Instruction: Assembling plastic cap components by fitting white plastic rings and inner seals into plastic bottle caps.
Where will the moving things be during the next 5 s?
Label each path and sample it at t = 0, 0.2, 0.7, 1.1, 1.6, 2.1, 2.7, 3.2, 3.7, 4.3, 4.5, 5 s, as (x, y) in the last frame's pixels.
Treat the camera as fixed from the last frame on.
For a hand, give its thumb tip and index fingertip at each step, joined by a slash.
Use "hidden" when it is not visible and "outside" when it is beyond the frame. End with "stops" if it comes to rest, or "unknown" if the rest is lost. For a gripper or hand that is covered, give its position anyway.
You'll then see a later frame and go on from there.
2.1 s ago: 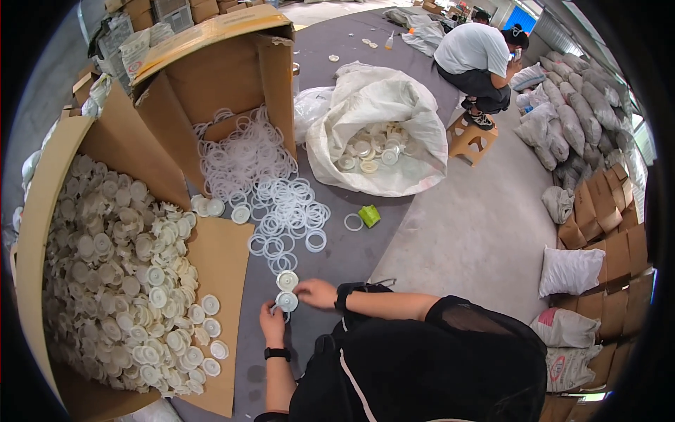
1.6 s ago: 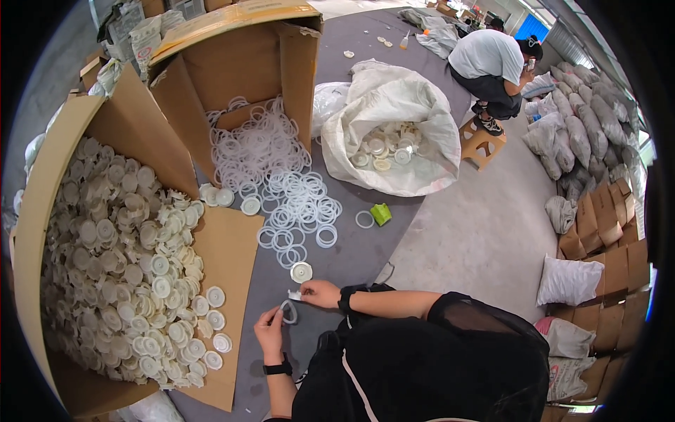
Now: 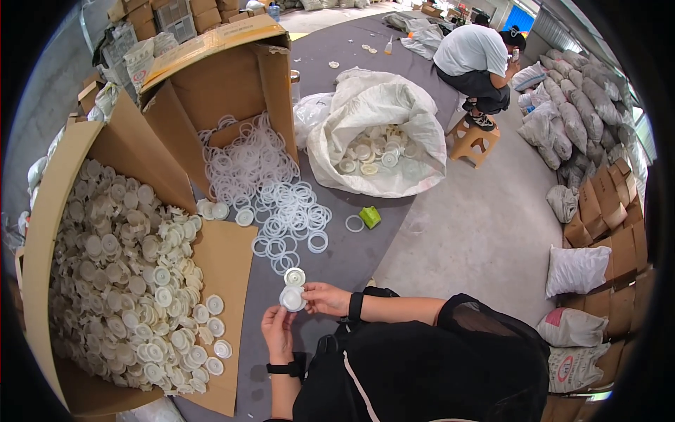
white plastic cap: (293, 298) (296, 303) (305, 305) (345, 233) hidden hidden hidden hidden hidden hidden hidden hidden
translucent plastic ring: (291, 301) (294, 305) (305, 307) (344, 235) hidden hidden hidden hidden hidden hidden hidden hidden
white plastic cap: (294, 276) (294, 276) (294, 276) (296, 275) (296, 277) (312, 277) (320, 266) (314, 267) (306, 276) (305, 288) (309, 293) (316, 297)
translucent plastic ring: hidden hidden hidden hidden hidden (280, 267) (280, 263) (309, 270) (306, 278) (306, 290) (310, 295) (316, 299)
left hand: (282, 309)/(281, 309) (282, 309)/(281, 308) (288, 299)/(286, 291) (302, 283)/(299, 278) (303, 284)/(292, 273) (303, 284)/(300, 279) (290, 270)/(289, 270) (297, 277)/(298, 276) (291, 285)/(291, 285) (289, 291)/(289, 289) (292, 294)/(291, 293) (300, 295)/(297, 294)
right hand: (303, 294)/(298, 294) (304, 293)/(298, 298) (311, 289)/(305, 296) (356, 227)/(349, 226) (345, 246)/(338, 249) (314, 281)/(309, 271) (327, 260)/(321, 264) (325, 262)/(317, 263) (318, 273)/(308, 272) (315, 282)/(304, 282) (317, 285)/(305, 287) (322, 282)/(310, 289)

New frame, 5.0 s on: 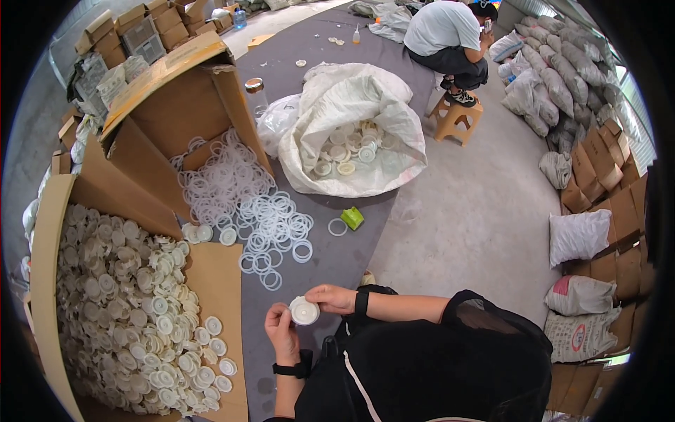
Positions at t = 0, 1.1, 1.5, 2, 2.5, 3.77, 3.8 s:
white plastic cap: (304, 310) (322, 291) (314, 293) (351, 146) hidden hidden hidden
translucent plastic ring: (304, 312) (322, 293) (313, 296) (351, 147) hidden hidden hidden
green piece of fruit: (352, 217) (352, 217) (352, 217) (352, 217) (350, 217) (486, 372) (484, 372)
left hand: (287, 311)/(284, 310) (308, 284)/(304, 279) (301, 280)/(300, 278) (285, 286)/(290, 285) (287, 299)/(290, 300) unknown
right hand: (307, 295)/(298, 302) (323, 279)/(313, 284) (318, 281)/(310, 285) (370, 165)/(358, 164) (347, 225)/(359, 212) (477, 383)/(438, 375) (479, 385)/(435, 377)

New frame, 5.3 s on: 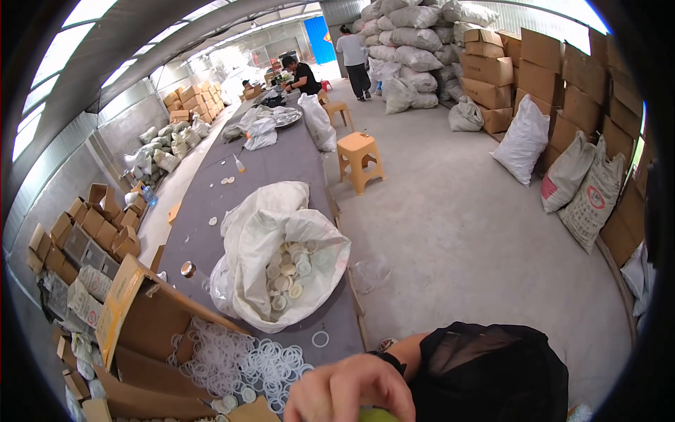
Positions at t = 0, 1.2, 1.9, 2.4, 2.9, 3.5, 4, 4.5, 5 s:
green piece of fruit: (376, 416) (329, 331) (342, 337) stops
white plastic cap: outside outside outside outside (339, 386) (333, 383) (326, 402) (312, 412) (313, 417)
translucent plastic ring: hidden hidden hidden hidden hidden hidden outside (318, 411) (320, 416)
left hand: (335, 400)/(341, 398) outside outside outside (297, 406)/(287, 407) (295, 416)/(294, 418) outside (316, 421)/(316, 421) outside
right hand: outside (330, 339)/(334, 326) (349, 339)/(350, 320) (341, 365)/(338, 363) (335, 382)/(339, 387) (334, 376)/(332, 383) (332, 392)/(331, 395) (323, 399)/(318, 403) (323, 404)/(321, 410)

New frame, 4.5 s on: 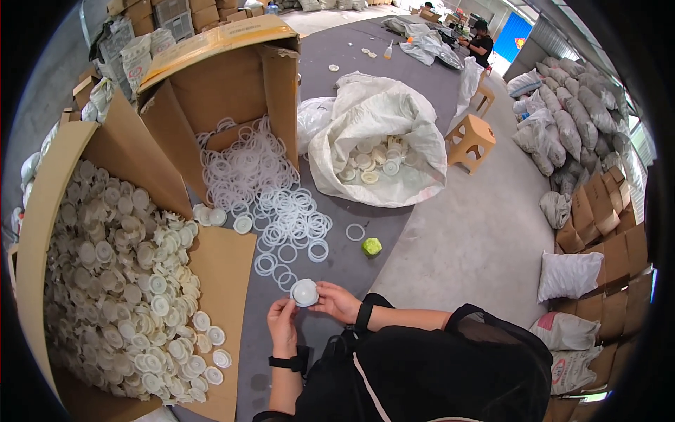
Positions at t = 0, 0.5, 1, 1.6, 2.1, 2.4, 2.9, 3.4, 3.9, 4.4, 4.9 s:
white plastic cap: (305, 292) (304, 299) (315, 310) (320, 309) (324, 305) (326, 294) hidden hidden hidden hidden hidden
translucent plastic ring: (303, 294) (302, 301) (315, 312) (319, 312) (322, 309) (325, 299) hidden hidden hidden hidden hidden
white plastic cap: (243, 225) (243, 225) (243, 225) (243, 225) (243, 225) (243, 225) (243, 225) (288, 255) (322, 285) (326, 281) (322, 289)
translucent plastic ring: (282, 273) (282, 273) (282, 273) (282, 273) (282, 273) (282, 273) (282, 273) (282, 275) (282, 277) (322, 287) (320, 293)
left hand: (291, 302)/(290, 302) (289, 304)/(288, 304) (295, 307)/(296, 304) (303, 304)/(302, 300) (308, 301)/(306, 297) (310, 297)/(309, 286) (259, 240)/(253, 235) (276, 259)/(279, 260) (282, 291)/(276, 289) (311, 293)/(311, 290) (308, 299)/(308, 300)
right hand: (318, 288)/(308, 286) (318, 292)/(308, 295) (320, 299)/(309, 303) (323, 294)/(319, 304) (329, 298)/(323, 303) (335, 286)/(327, 290) (405, 190)/(395, 189) (320, 249)/(314, 255) (324, 273)/(321, 279) (334, 274)/(326, 275) (330, 281)/(318, 283)

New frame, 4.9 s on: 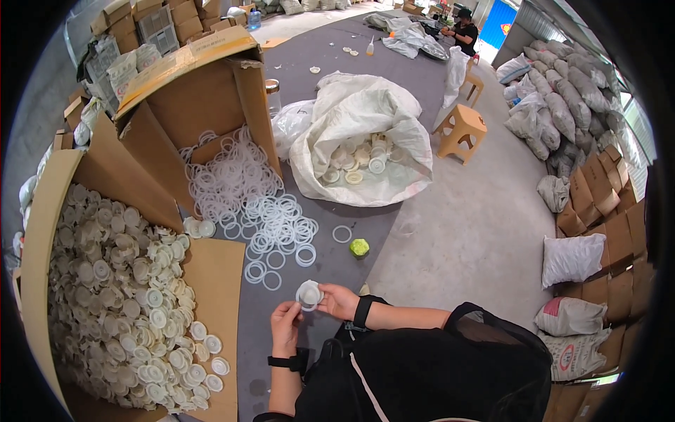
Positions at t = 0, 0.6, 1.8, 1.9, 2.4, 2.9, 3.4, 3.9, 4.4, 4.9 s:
white plastic cap: (309, 293) (306, 301) (316, 310) (316, 312) (311, 295) (307, 293) (308, 294) (311, 297) (322, 293) hidden
translucent plastic ring: (308, 298) (305, 302) (314, 310) (315, 312) (310, 296) (306, 294) (306, 295) (309, 300) (321, 295) hidden
left hand: (296, 304)/(297, 305) (294, 308)/(293, 309) (296, 306)/(295, 304) (295, 306)/(294, 304) (308, 309)/(295, 294) (306, 307)/(290, 292) (307, 306)/(289, 291) (300, 308)/(300, 298) (306, 295)/(310, 294) (223, 338)/(210, 337)
right hand: (318, 285)/(307, 287) (315, 292)/(303, 293) (323, 295)/(311, 300) (323, 294)/(312, 300) (323, 286)/(307, 288) (316, 297)/(304, 286) (315, 296)/(304, 288) (321, 294)/(309, 289) (327, 277)/(319, 284) (382, 197)/(373, 197)

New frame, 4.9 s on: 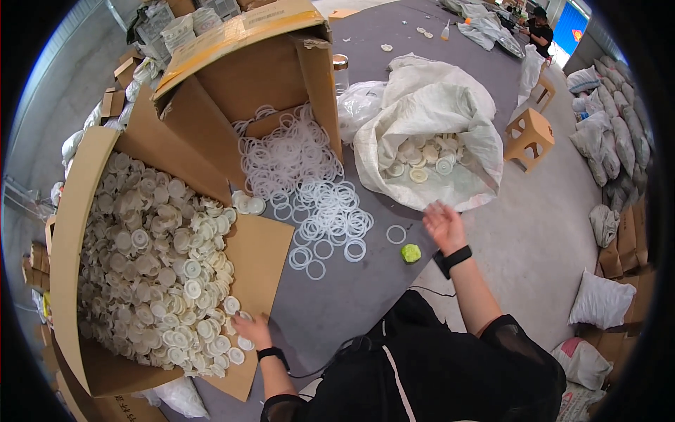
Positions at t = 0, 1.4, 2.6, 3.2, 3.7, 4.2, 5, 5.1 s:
white plastic cap: (243, 320) (425, 171) hidden hidden hidden hidden hidden hidden
bunch of white plastic caps: (197, 340) (197, 340) (197, 338) (239, 306) (221, 310) (229, 295) (219, 304) (221, 302)
left hand: (255, 316)/(242, 312) (264, 304)/(254, 300) (192, 351)/(193, 362) (236, 306)/(225, 309) (191, 321)/(176, 327) (200, 288)/(179, 286) (182, 306)/(165, 312) (180, 310)/(165, 321)
right hand: (444, 207)/(435, 204) (438, 202)/(434, 194) (348, 293)/(342, 297) (340, 298)/(335, 303) (342, 296)/(337, 300) (346, 298)/(341, 302) stops

